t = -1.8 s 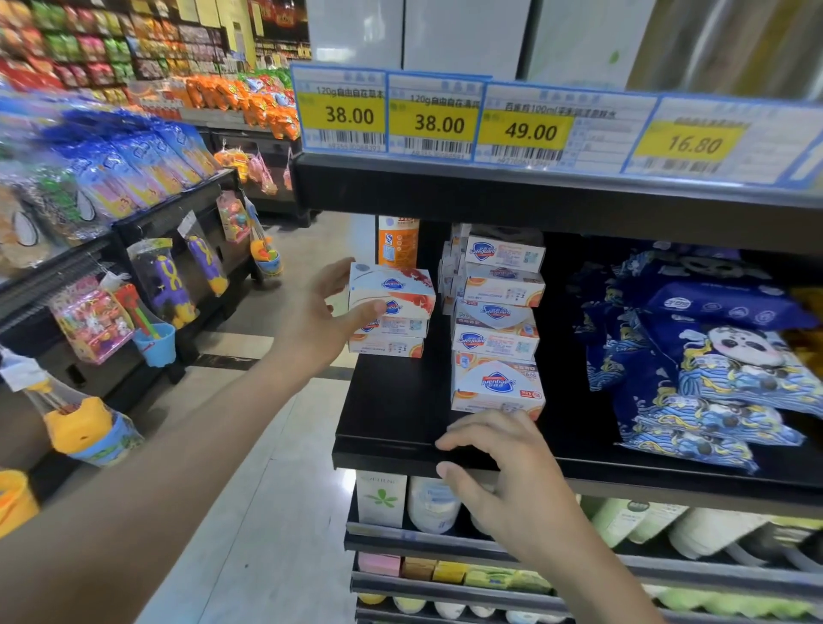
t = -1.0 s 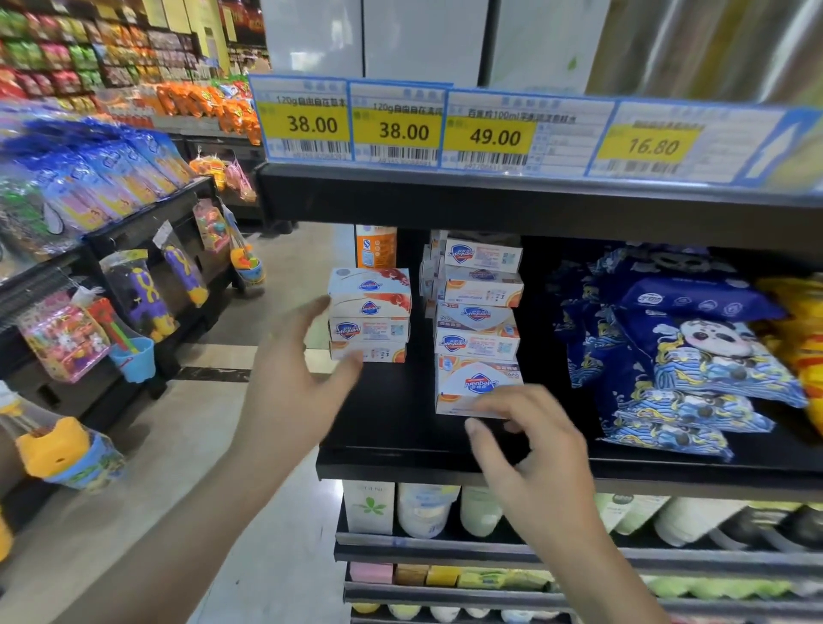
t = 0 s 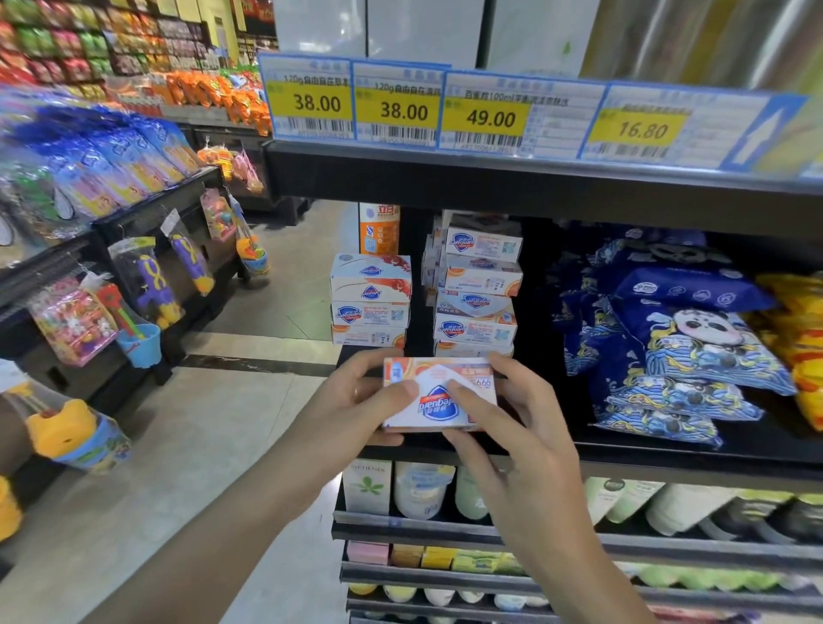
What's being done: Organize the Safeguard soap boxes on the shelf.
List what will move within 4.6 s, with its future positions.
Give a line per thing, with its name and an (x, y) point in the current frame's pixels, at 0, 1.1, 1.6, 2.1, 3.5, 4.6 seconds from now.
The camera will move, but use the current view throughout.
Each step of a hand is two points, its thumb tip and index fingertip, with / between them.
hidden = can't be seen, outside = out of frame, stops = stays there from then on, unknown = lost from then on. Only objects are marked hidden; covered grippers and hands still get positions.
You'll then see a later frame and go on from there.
white Safeguard soap box with orange trim: (438, 394) (452, 396) (453, 391) (455, 384) (458, 390) (422, 380)
left hand: (412, 376)/(408, 356) (401, 424)/(430, 341) (424, 418)/(433, 363) (430, 406)/(426, 359) (414, 415)/(428, 341) (397, 362)/(404, 351)
right hand: (457, 430)/(453, 382) (471, 436)/(478, 379) (496, 408)/(469, 372) (496, 405)/(495, 337) (481, 411)/(481, 369) (453, 440)/(450, 374)

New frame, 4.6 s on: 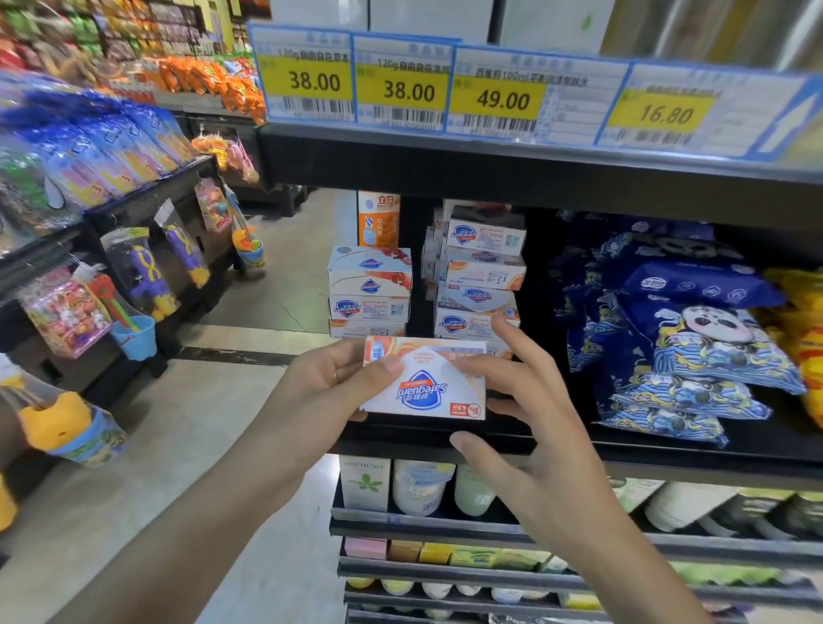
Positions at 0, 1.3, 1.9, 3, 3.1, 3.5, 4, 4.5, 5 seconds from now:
white Safeguard soap box with orange trim: (424, 378) (366, 281) (363, 245) stops
white Safeguard soap box with orange trim: (486, 233) (486, 233) (486, 233) (486, 233) (486, 233) (486, 233) (483, 229) (449, 356) (438, 391)
left hand: (398, 360)/(405, 347) (361, 287)/(324, 244) (352, 255)/(344, 225) (330, 334)/(289, 275) (349, 376)/(318, 308) (411, 411)/(404, 364) (413, 412)/(405, 365) (397, 339)/(396, 332) (405, 394)/(399, 343)
right hand: (455, 440)/(453, 372) (444, 424)/(443, 393) (440, 426)/(440, 405) (479, 382)/(485, 353) (495, 356)/(505, 322) (496, 250)/(513, 213) (495, 242)/(503, 215) (466, 394)/(472, 350) (466, 417)/(485, 343)

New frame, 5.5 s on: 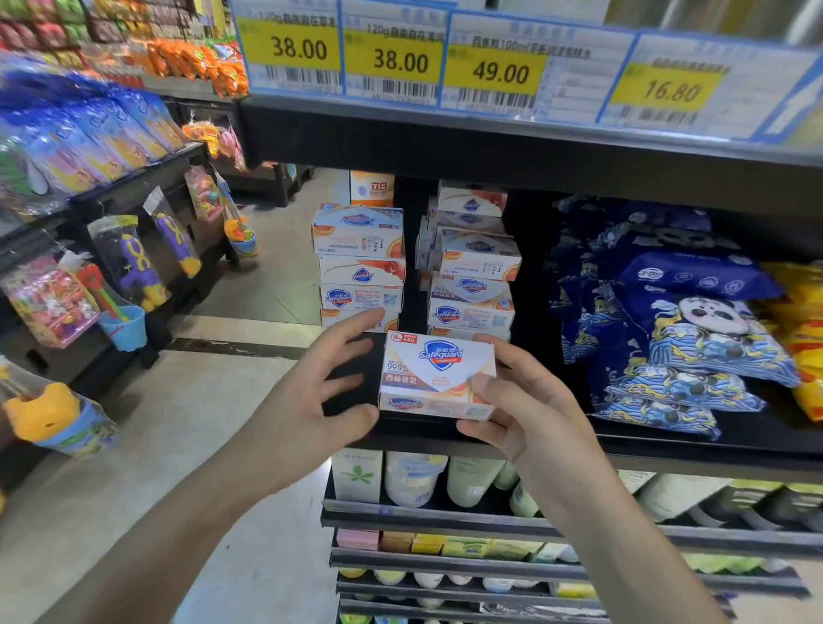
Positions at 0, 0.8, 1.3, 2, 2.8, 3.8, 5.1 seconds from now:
white Safeguard soap box with orange trim: (437, 374) (426, 384) (417, 368) (415, 369) (430, 364) (422, 367) (416, 269)
left hand: (373, 416)/(390, 316) (395, 407)/(405, 350) (394, 394)/(391, 341) (387, 359)/(400, 347) (348, 380)/(389, 316) (405, 389)/(400, 337) (383, 387)/(384, 348)
right hand: (473, 382)/(471, 341) (485, 349)/(456, 350) (465, 394)/(465, 344) (445, 426)/(430, 372) (464, 401)/(461, 345) (487, 359)/(469, 330) (448, 298)/(455, 269)

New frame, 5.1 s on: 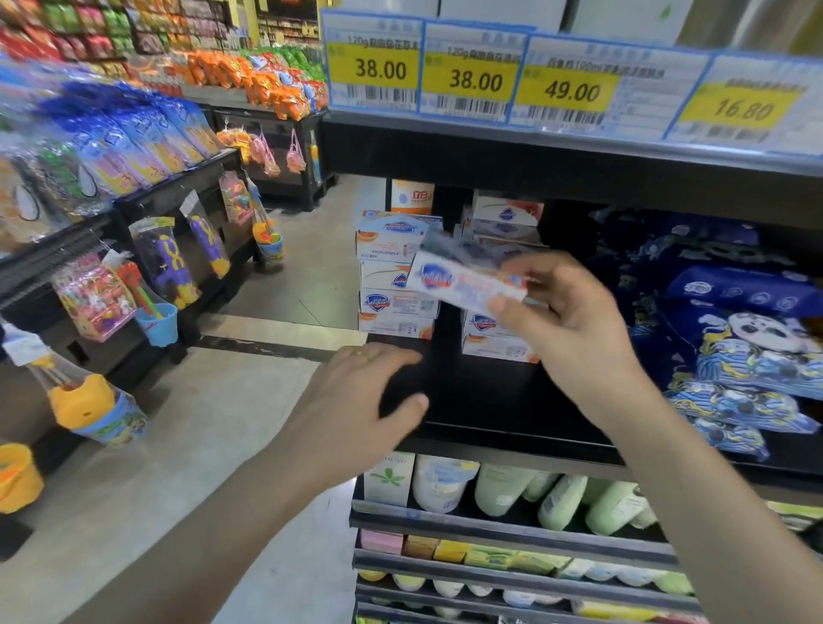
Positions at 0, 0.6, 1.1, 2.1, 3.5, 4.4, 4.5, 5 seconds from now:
white Safeguard soap box with orange trim: (465, 277) (406, 209) stops
white Safeguard soap box with orange trim: hidden hidden hidden (516, 265) (473, 368) (468, 373) (466, 373) (476, 380)
left hand: (424, 391)/(424, 352) (432, 407)/(428, 360) (432, 407)/(429, 360) (444, 406)/(436, 359) (401, 363)/(416, 325) (444, 398)/(442, 349) (444, 397)/(441, 349) (449, 373)/(450, 350)
right hand: (492, 306)/(502, 277) (430, 214)/(441, 196) (450, 231)/(465, 202) (517, 281)/(525, 245) (496, 413)/(505, 365) (501, 399)/(512, 335) (501, 403)/(518, 331) (495, 426)/(486, 375)

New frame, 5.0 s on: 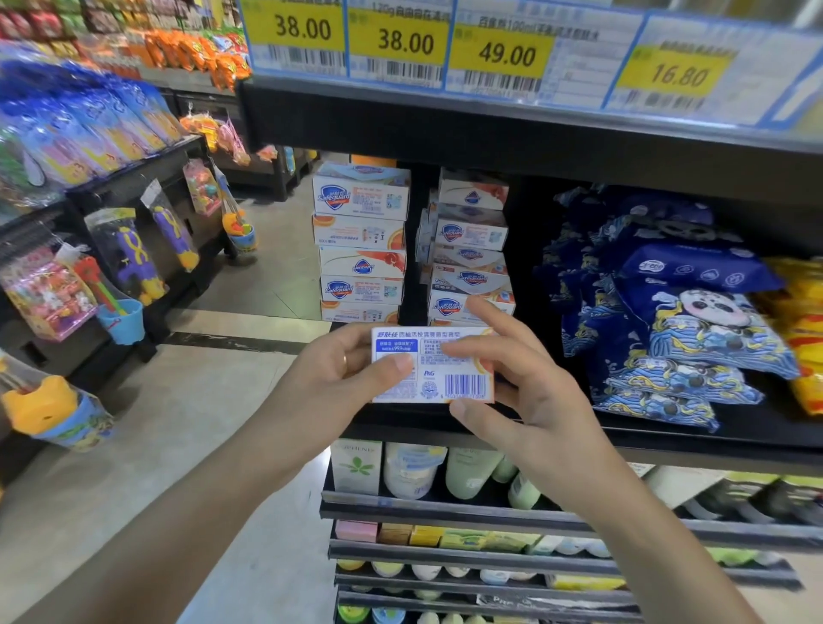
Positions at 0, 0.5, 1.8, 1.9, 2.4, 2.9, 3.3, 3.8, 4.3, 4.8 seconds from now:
white Safeguard soap box with orange trim: (432, 364) (434, 351) (420, 369) (416, 370) (403, 370) (374, 364) (339, 353) (345, 325) (345, 324) (347, 316)
left hand: (406, 358)/(409, 335) (390, 324)/(406, 329) (402, 369)/(395, 328) (398, 364)/(394, 332) (386, 349)/(386, 329) (383, 388)/(359, 310) (342, 375)/(308, 316) (348, 349)/(325, 303) (348, 353)/(304, 302) (407, 386)/(406, 330)
right hand: (452, 410)/(441, 359) (458, 401)/(460, 359) (453, 402)/(460, 320) (446, 410)/(438, 347) (444, 416)/(437, 373) (422, 391)/(424, 344) (415, 411)/(411, 393) (419, 407)/(409, 395) (417, 410)/(409, 394) (472, 338)/(479, 285)

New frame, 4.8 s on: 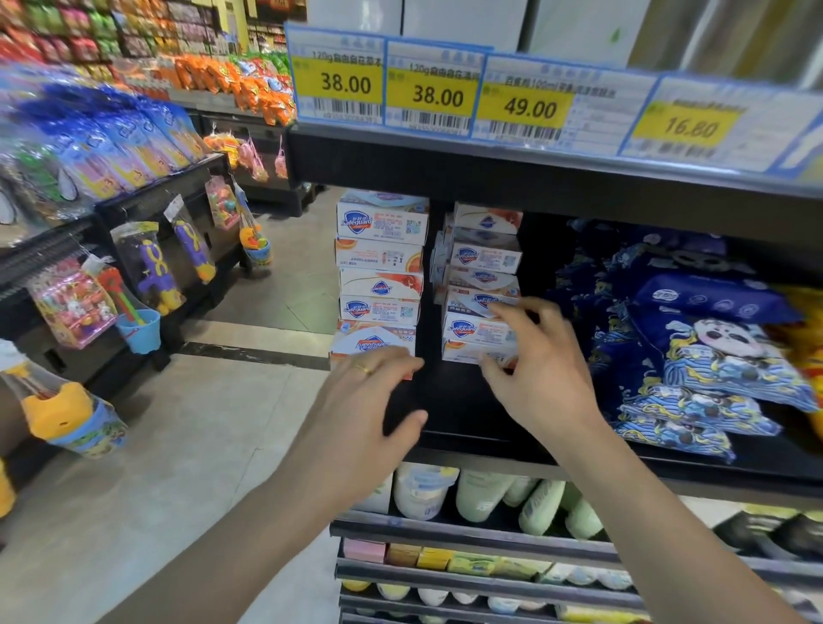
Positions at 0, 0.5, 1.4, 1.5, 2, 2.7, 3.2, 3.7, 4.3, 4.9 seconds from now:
white Safeguard soap box with orange trim: (480, 318) (483, 321) (451, 391) (452, 391) (466, 387) (456, 376) (428, 370) (429, 383) (445, 397) (439, 389)
left hand: (423, 406)/(423, 351) (427, 422)/(430, 383) (411, 374)/(414, 347) (413, 372)/(416, 346) (372, 394)/(401, 323) (420, 402)/(422, 351) (393, 369)/(404, 357) (399, 378)/(406, 379) (405, 416)/(419, 349) (417, 407)/(410, 362)
right hand: (487, 360)/(494, 309) (500, 354)/(492, 308) (482, 444)/(485, 383) (484, 442)/(475, 412) (495, 424)/(496, 386) (509, 391)/(499, 346) (467, 439)/(468, 392) (447, 433)/(455, 394) (486, 407)/(466, 378) (456, 414)/(478, 348)

